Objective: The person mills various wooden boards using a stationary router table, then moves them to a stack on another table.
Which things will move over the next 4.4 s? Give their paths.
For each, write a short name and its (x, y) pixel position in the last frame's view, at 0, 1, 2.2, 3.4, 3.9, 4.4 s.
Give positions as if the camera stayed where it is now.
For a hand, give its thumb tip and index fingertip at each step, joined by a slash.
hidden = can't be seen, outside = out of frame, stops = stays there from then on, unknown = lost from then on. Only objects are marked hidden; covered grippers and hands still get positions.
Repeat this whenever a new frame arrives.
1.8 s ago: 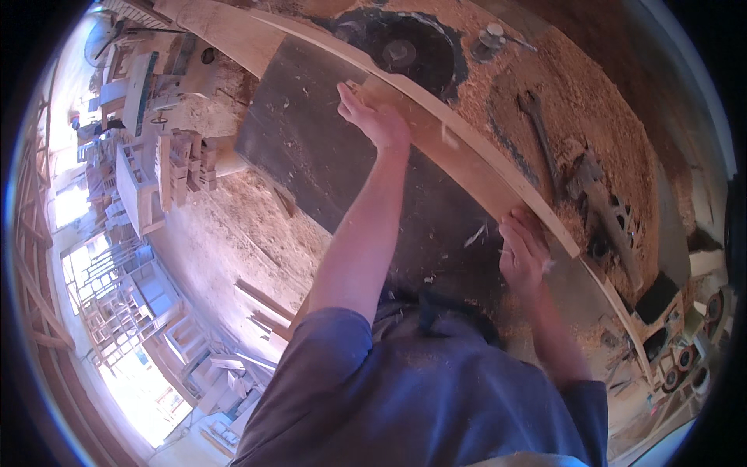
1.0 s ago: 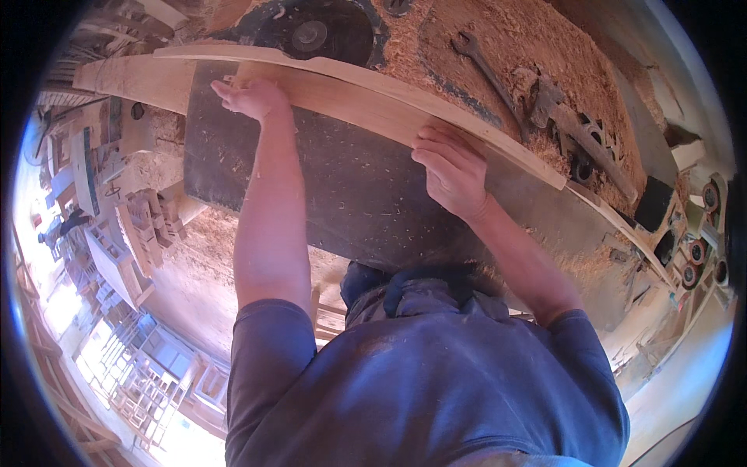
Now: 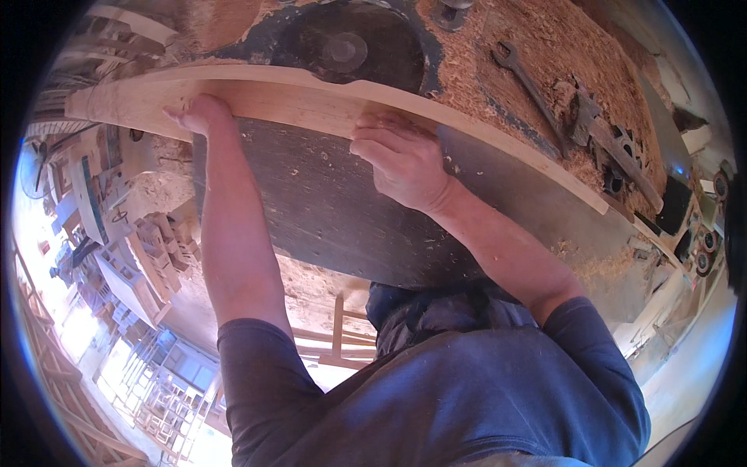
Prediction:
grooved wooden board with mortise slots: (294, 106) (224, 180) (276, 111) (239, 177) (218, 274) (192, 305)
left hand: (206, 120)/(187, 117) (215, 128)/(184, 129) (246, 85)/(222, 114) (235, 145)/(217, 143) (231, 236)/(222, 225) (214, 274)/(217, 274)
right hand: (373, 151)/(363, 148) (324, 255)/(310, 250) (387, 150)/(365, 137) (333, 271)/(322, 264) (328, 260)/(329, 250) (240, 291)/(224, 267)

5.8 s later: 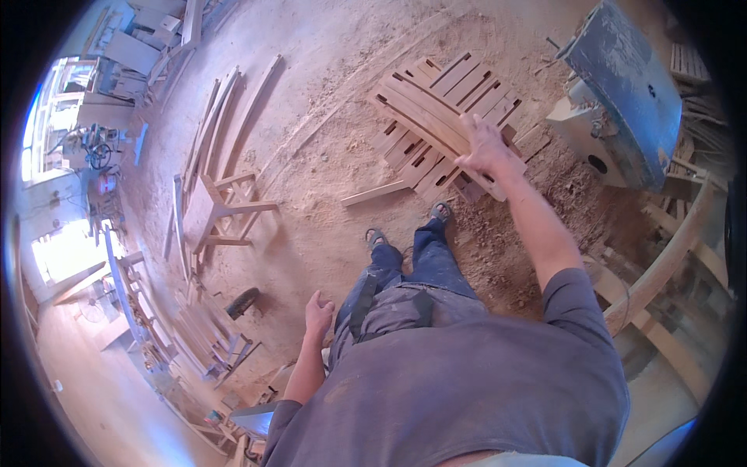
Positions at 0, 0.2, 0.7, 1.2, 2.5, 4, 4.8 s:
grooved wooden board with mortise slots: (446, 132) (452, 123) (414, 117) (414, 117) hidden hidden hidden
left hand: (330, 304)/(318, 291) (340, 297)/(328, 282) (344, 302)/(335, 293) (315, 305)/(311, 300) (297, 326)/(304, 331) (331, 332)/(338, 334) (337, 347)/(346, 351)
right hand: (463, 159)/(468, 116) (457, 159)/(466, 113) (454, 141)/(466, 104) (392, 187)/(385, 168) (250, 208)/(250, 206) (250, 226)/(255, 226) (226, 296)/(227, 294)

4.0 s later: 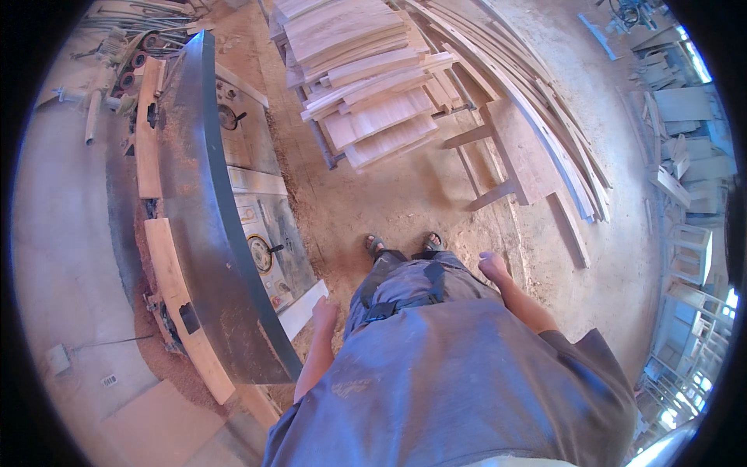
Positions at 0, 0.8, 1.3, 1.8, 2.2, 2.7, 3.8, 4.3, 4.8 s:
bunch of short pale wooden slats: (385, 90) (385, 90) (385, 90) (395, 105) (382, 92) (365, 56) (293, 30) (308, 33) (307, 34)
left hand: (334, 305)/(326, 298) (312, 301)/(302, 294) (310, 319)/(305, 317) (318, 300)/(313, 302) (314, 279)/(311, 281) (305, 271)/(302, 271) (233, 193)/(229, 184) (229, 213)/(220, 200) (231, 212)/(221, 204)
right hand: (485, 264)/(480, 256) (417, 169)/(417, 161) (420, 83)/(424, 87) (442, 110)/(441, 98) (410, 109)/(395, 95) (391, 75)/(378, 61) (327, 44)/(349, 22) (354, 39)/(359, 27) (369, 48)/(372, 54)

